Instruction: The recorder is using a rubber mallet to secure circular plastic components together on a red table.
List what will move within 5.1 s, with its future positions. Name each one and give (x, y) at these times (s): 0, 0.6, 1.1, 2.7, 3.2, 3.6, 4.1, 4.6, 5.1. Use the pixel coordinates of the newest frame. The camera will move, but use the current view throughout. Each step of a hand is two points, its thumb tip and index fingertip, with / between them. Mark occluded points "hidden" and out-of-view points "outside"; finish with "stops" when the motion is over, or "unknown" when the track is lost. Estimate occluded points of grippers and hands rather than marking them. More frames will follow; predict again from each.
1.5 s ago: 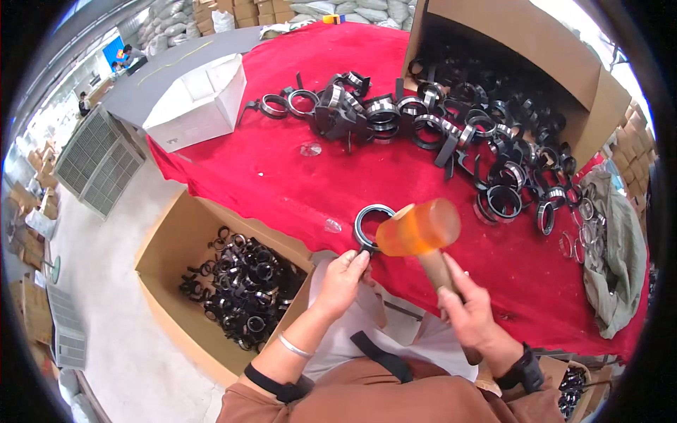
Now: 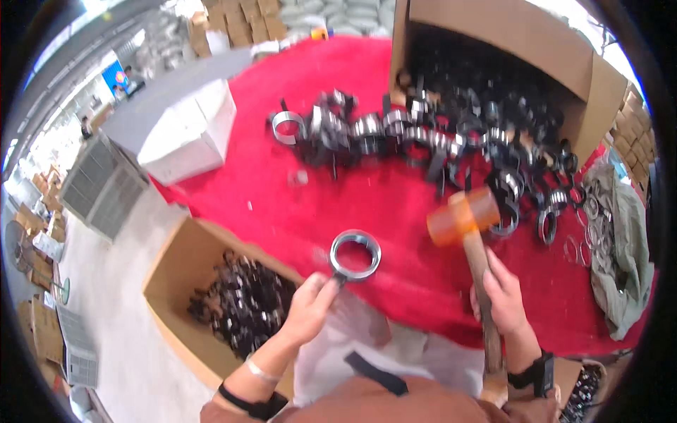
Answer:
orange rubber mallet with wooden handle: (474, 249) (432, 325) (389, 244) (418, 242) (429, 250) (455, 274) (464, 300) (490, 284) (511, 278)
black plastic ring with silver rim: (354, 256) (384, 264) (381, 266) (385, 274) (386, 276) (386, 275) (379, 271) (378, 273) (383, 267)
left hand: (327, 282)/(326, 292) (369, 283)/(374, 297) (372, 283)/(377, 297) (356, 263)/(369, 281) (355, 267)/(369, 284) (355, 264)/(369, 281) (349, 263)/(362, 279) (330, 260)/(341, 273) (336, 253)/(351, 250)
right hand: (485, 275)/(482, 247) (444, 343)/(452, 307) (413, 268)/(407, 229) (442, 240)/(439, 199) (446, 273)/(443, 239) (459, 305)/(463, 271) (469, 332)/(478, 293) (488, 313)/(505, 277) (512, 293)/(521, 271)

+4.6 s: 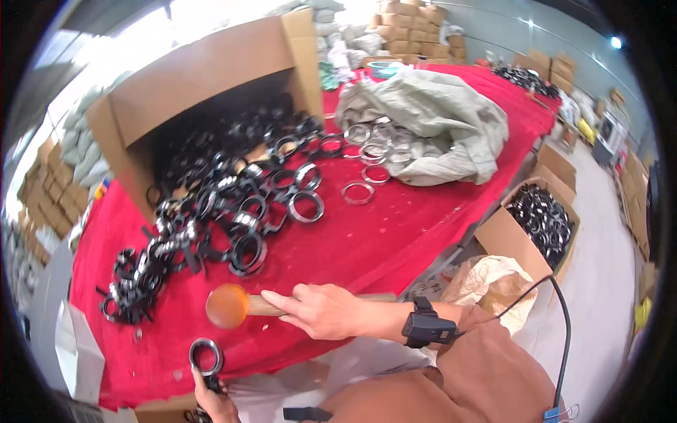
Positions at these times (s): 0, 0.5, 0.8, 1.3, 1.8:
orange rubber mallet with wooden handle: (262, 306) (297, 276) (299, 278) (305, 269) (294, 278)
left hand: (189, 370)/(204, 372) (180, 365)/(191, 355) (183, 368)/(195, 359) (192, 362)/(207, 362) (211, 371)/(217, 372)
right hand: (288, 321)/(270, 290) (315, 280)/(299, 264) (316, 284)/(306, 268) (326, 270)/(316, 257) (318, 281)/(294, 265)

